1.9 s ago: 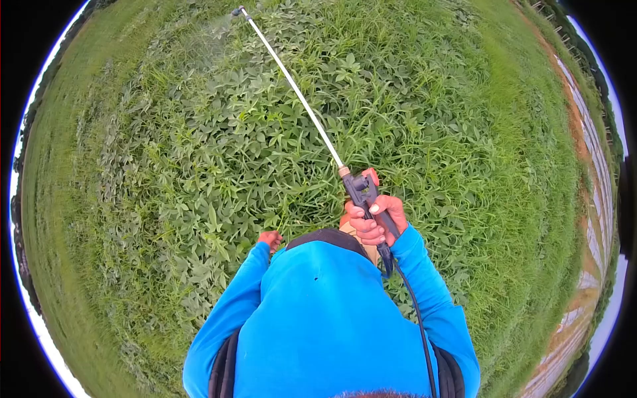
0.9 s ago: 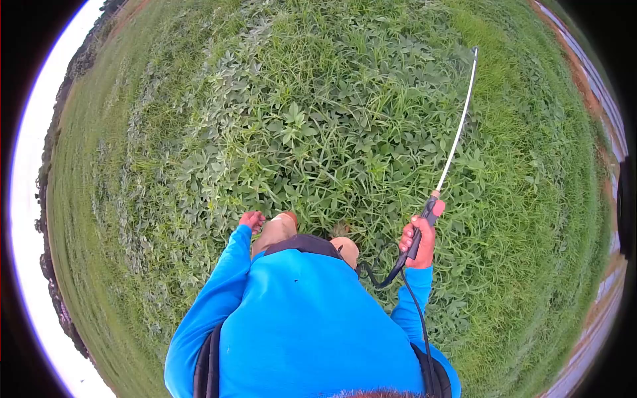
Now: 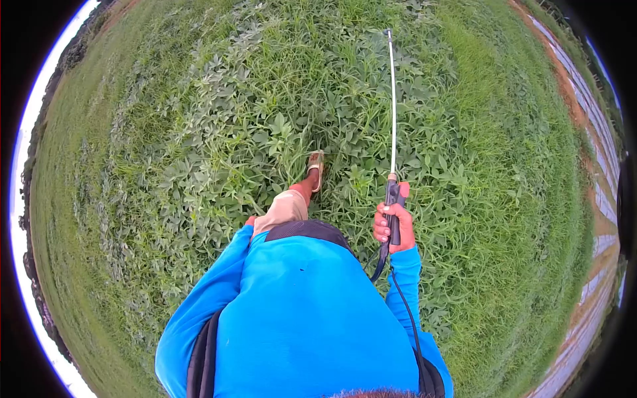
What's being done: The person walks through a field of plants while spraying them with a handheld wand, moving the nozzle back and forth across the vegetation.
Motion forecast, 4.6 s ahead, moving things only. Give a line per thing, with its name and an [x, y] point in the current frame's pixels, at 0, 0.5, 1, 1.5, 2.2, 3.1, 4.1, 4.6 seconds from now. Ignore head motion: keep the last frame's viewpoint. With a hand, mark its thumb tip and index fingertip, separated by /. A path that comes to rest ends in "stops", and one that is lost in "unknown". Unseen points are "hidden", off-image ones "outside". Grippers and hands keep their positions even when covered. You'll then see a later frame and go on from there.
sprayer wand with black handle: [394, 136] [262, 68] [243, 12] outside [438, 12] outside outside outside
left hand: [263, 214]/[265, 213] [279, 180]/[280, 182] [274, 117]/[277, 124] [282, 115]/[285, 122] [287, 104]/[288, 109] [273, 52]/[274, 59] [284, 10]/[286, 13] outside
right hand: [388, 208]/[386, 212] [313, 101]/[310, 107] [272, 27]/[271, 32] [364, 17]/[362, 21] [432, 27]/[430, 33] outside outside outside

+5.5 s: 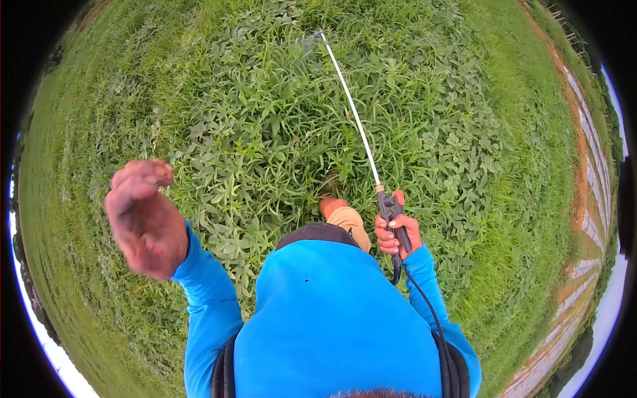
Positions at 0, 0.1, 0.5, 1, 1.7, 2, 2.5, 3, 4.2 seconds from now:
sprayer wand with black handle: [366, 145] [347, 130] [258, 50] [369, 48] [512, 98] [529, 86] [450, 38] outside [471, 0]
left hand: [123, 243]/[146, 180] [214, 146]/[225, 139] [264, 181]/[267, 188] [264, 146]/[267, 152] [306, 83]/[308, 90] [295, 86]/[297, 93] [282, 128]/[281, 134] [282, 107]/[285, 114] [303, 44]/[305, 49]
right hand: [394, 222]/[388, 225] [387, 204]/[381, 207] [328, 102]/[325, 109] [415, 112]/[411, 116] [518, 148]/[513, 155] [521, 106]/[517, 109] [444, 69]/[442, 72] [351, 27]/[350, 31] [465, 21]/[465, 25]

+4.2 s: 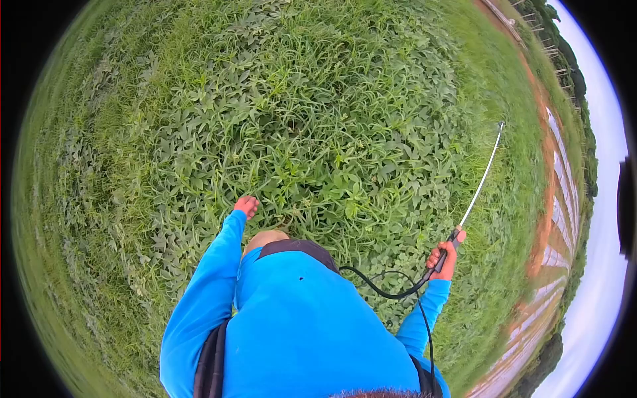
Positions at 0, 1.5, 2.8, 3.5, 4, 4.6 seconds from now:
sprayer wand with black handle: [474, 200] [291, 26] [482, 67] [460, 35] outside outside
left hand: [255, 199]/[257, 204] [253, 153]/[255, 159] [282, 61]/[278, 68] [309, 35]/[309, 40] [291, 54]/[289, 60] [311, 23]/[311, 28]
right hand: [444, 244]/[441, 245] [342, 76]/[336, 80] [463, 75]/[461, 78] [450, 52]/[448, 53] [409, 18]/[405, 20] outside

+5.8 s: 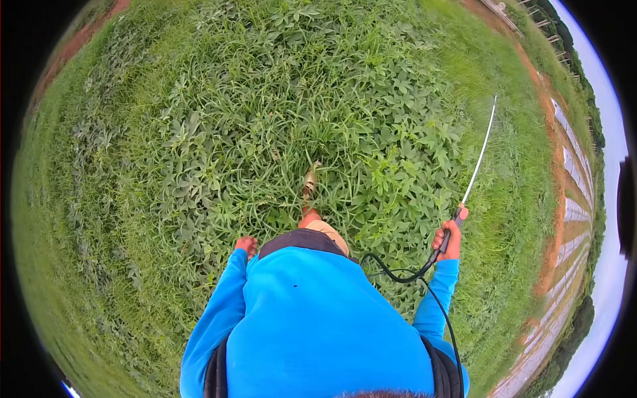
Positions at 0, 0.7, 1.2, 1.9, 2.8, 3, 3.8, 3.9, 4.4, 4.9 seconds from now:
sprayer wand with black handle: [475, 175] [321, 55] [271, 29] [416, 16] outside outside outside outside outside outside
left hand: [252, 237]/[256, 241] [246, 132]/[251, 137] [242, 174]/[243, 180] [275, 97]/[277, 103] [266, 54]/[268, 58] [267, 62]/[269, 67] [275, 34]/[276, 39] [275, 28]/[277, 33] outside [278, 8]/[278, 13]
right hand: [450, 221]/[446, 226] [376, 101]/[370, 107] [345, 71]/[338, 75] [433, 49]/[430, 52] [430, 7]/[429, 11] outside outside outside outside outside

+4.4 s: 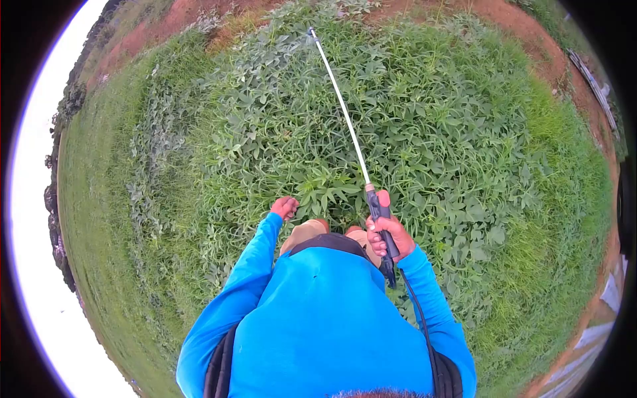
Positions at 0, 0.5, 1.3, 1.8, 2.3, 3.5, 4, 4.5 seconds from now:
sprayer wand with black handle: [355, 142] [497, 172] [489, 55] [318, 9] outside [504, 7] outside outside
left hand: [293, 200]/[297, 205] [291, 206]/[293, 209] [318, 115]/[321, 120] [312, 90]/[316, 96] [302, 91]/[306, 94] [331, 45]/[332, 50] [328, 2]/[329, 7] [332, 19]/[332, 25]
right hand: [376, 227]/[373, 228] [474, 243]/[472, 246] [489, 98]/[486, 101] [362, 17]/[361, 23] outside/[306, 3] [496, 20]/[496, 25] outside outside

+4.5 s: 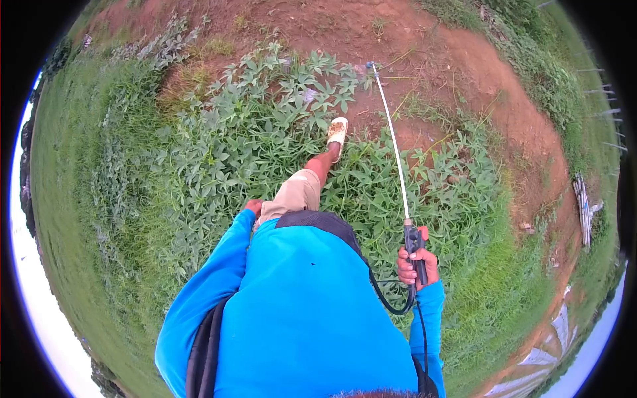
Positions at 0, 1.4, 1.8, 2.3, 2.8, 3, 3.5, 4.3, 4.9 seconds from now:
sprayer wand with black handle: [401, 176] [487, 56] [489, 44] outside outside outside outside outside outside
left hand: [264, 201]/[266, 201] [309, 85]/[311, 91] [328, 25]/[330, 31] [300, 43]/[303, 49] outside [234, 5]/[239, 6] [207, 28]/[210, 27] [158, 35]/[162, 35] [153, 39]/[156, 39]
right hand: [415, 255]/[409, 257] [503, 85]/[504, 91] [485, 54]/[484, 59] outside outside outside outside outside outside

